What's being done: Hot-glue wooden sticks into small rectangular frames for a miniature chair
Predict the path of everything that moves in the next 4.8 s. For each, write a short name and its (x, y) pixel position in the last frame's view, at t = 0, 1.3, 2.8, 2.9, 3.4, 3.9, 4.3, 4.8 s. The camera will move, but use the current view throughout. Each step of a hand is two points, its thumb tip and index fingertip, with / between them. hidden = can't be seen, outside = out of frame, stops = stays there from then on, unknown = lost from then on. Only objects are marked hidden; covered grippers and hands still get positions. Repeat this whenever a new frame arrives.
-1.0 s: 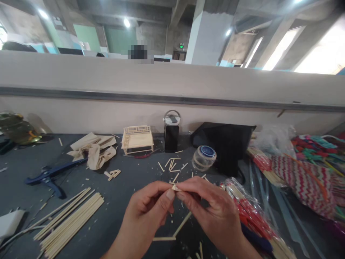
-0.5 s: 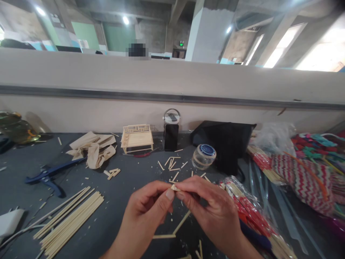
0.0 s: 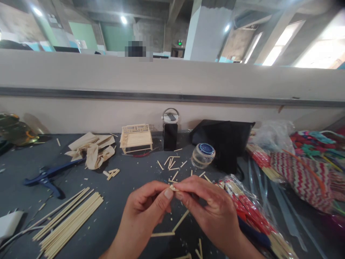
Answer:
rectangular wooden stick frame: (173, 213) (173, 212) (172, 209) (172, 209) (171, 206) (169, 207) (169, 209) (162, 200)
left hand: (172, 190)/(176, 196) (173, 192)/(175, 200) (170, 181)/(168, 188) (169, 180)/(166, 187) (168, 179)/(167, 188) (169, 180)/(167, 190) (168, 178)/(166, 190) (157, 168)/(159, 179)
right hand: (178, 192)/(172, 191) (178, 193)/(171, 192) (177, 184)/(175, 176) (177, 183)/(175, 174) (178, 182)/(173, 182) (176, 184)/(172, 185) (174, 184)/(171, 183) (175, 181)/(174, 172)

